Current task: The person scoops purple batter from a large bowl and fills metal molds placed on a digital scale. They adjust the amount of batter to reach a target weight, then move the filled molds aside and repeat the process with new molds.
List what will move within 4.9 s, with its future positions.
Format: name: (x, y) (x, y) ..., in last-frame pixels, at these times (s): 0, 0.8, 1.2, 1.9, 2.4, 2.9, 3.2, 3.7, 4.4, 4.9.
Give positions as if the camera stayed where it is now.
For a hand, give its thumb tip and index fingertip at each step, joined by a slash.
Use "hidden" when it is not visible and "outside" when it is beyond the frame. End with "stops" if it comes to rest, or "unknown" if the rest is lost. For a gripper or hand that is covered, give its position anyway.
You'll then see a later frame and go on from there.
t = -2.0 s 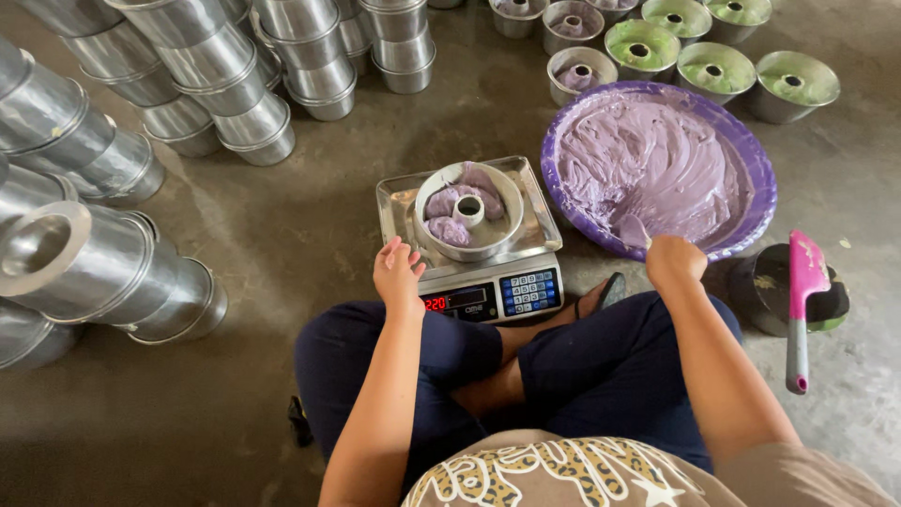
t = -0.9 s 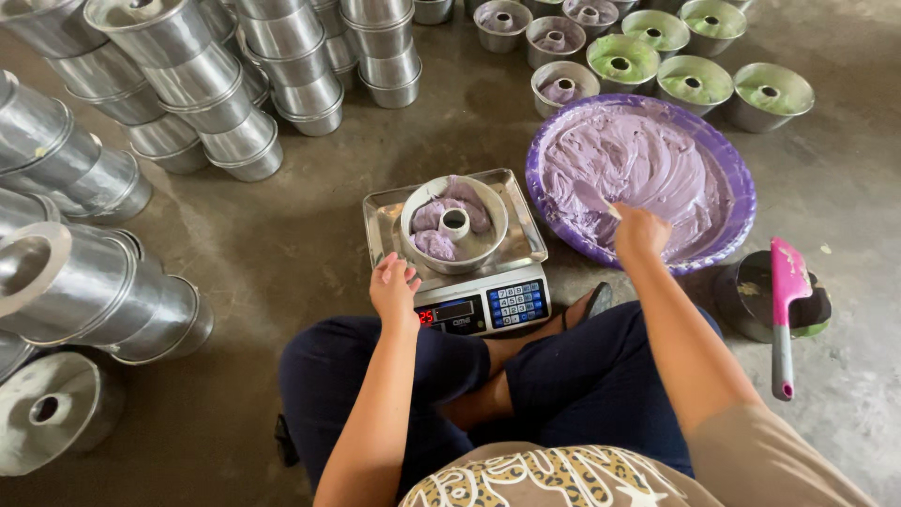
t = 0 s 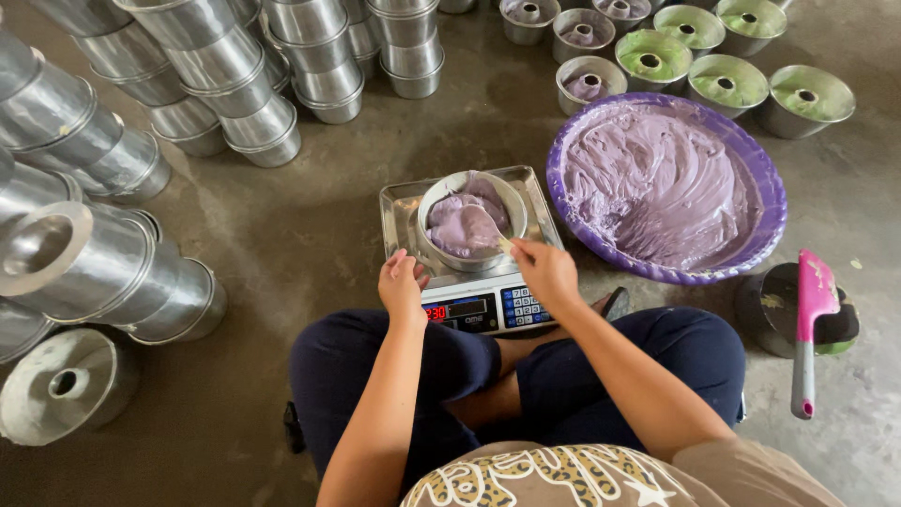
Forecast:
batter-covered spatula with white handle: (489, 234) (459, 233) (456, 239) (440, 217) (445, 211) (452, 201) (482, 196) (487, 204) (513, 50) (538, 63)
metal ring mold with purple batter: (472, 221) (475, 228) (479, 226) (470, 228) (466, 230) (465, 229) (462, 231) (456, 228) (449, 126) (522, 59)
left hand: (410, 260)/(405, 251) (448, 251)/(427, 234) (428, 221)/(428, 213) (418, 226)/(418, 225) (421, 223)/(416, 216) (426, 231)/(413, 221) (439, 259)/(441, 261) (444, 264)/(451, 266) (431, 142)/(429, 140) (533, 118)/(524, 98)
right hand: (516, 240)/(514, 230) (454, 218)/(455, 200) (441, 212)/(443, 209) (429, 201)/(432, 187) (447, 198)/(447, 190) (468, 195)/(472, 193) (504, 188)/(507, 190) (516, 206)/(518, 206) (520, 107)/(507, 100) (546, 114)/(534, 106)

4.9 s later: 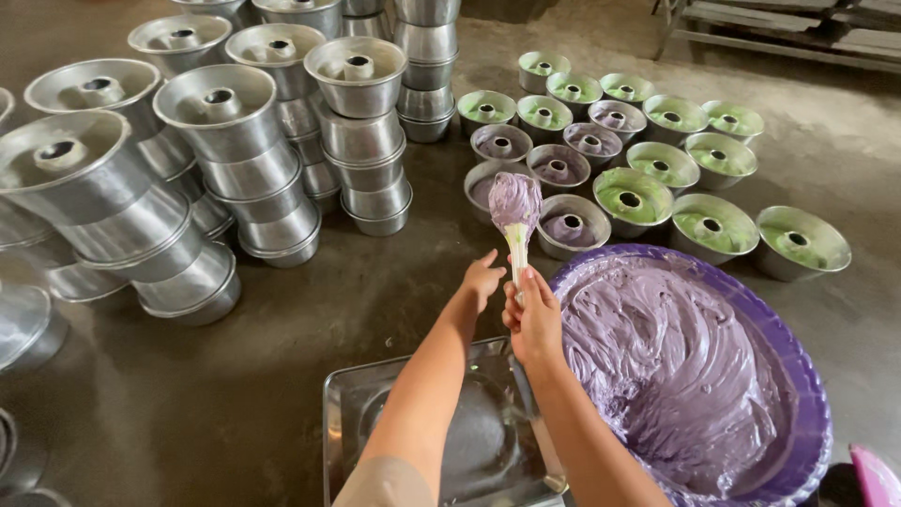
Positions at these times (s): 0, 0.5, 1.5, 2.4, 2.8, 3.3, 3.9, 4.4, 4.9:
batter-covered spatula with white handle: (515, 218) (441, 301) (401, 370) (232, 292) (152, 305) (79, 298) (81, 304) (97, 299) (108, 307)
stack of metal ring molds: (59, 265) (59, 265) (59, 265) (59, 265) (59, 265) (59, 265) outside outside outside
left hand: (512, 261)/(499, 237) (425, 368)/(429, 357) (394, 448)/(395, 428) (211, 375)/(209, 363) (118, 344)/(141, 344) (48, 340)/(79, 340) (45, 341)/(67, 339) (42, 338)/(66, 340) (65, 356)/(99, 348)
right hand: (528, 273)/(513, 261) (464, 357)/(445, 348) (426, 436)/(406, 431) (267, 351)/(251, 347) (196, 348)/(185, 347) (125, 334)/(114, 339) (131, 339)/(119, 345) (146, 336)/(135, 341) (154, 346)/(143, 350)

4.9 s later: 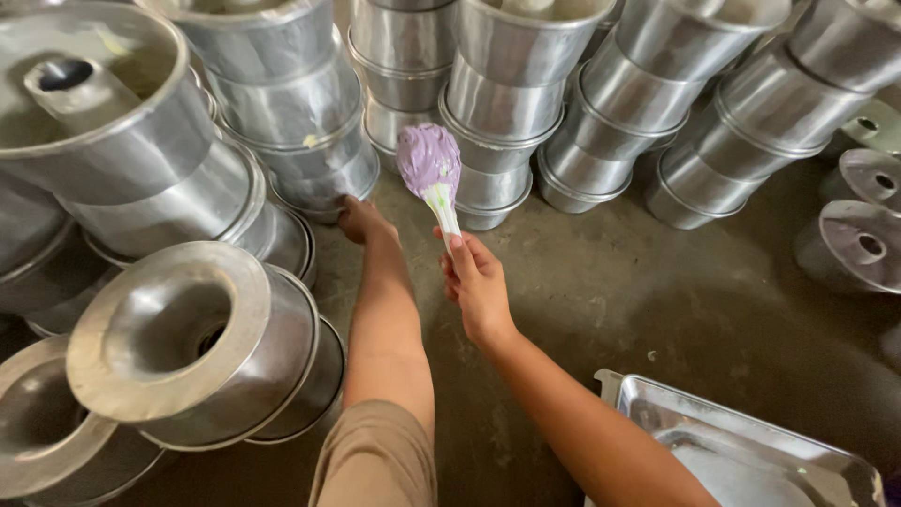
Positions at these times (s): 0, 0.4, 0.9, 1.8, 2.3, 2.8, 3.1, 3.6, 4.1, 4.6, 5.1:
batter-covered spatula with white handle: (434, 176) (481, 190) (534, 222) (676, 329) (708, 384) (737, 400) (711, 387) outside outside outside outside
stack of metal ring molds: (307, 148) (344, 172) (390, 230) (489, 361) (503, 416) (512, 419) stops
empty metal ring mold: (246, 25) (297, 30) (357, 92) (467, 194) (476, 229) (473, 226) (472, 216) (609, 214) (703, 415) (691, 443) (691, 443)
left hand: (337, 191)/(359, 196) (363, 220)/(368, 222) (406, 271)/(413, 271) (458, 367)/(465, 359) (461, 406)/(467, 392) (421, 400)/(418, 400) (390, 313)/(381, 307) (551, 418)/(548, 374) (703, 505)/(664, 469) outside/(674, 471) outside/(675, 472)
right hand: (456, 238)/(436, 234) (501, 260)/(477, 252) (545, 298)/(519, 285) (679, 420)/(643, 392) (711, 485)/(671, 452) outside/(692, 468) (702, 506)/(657, 460) outside outside outside outside

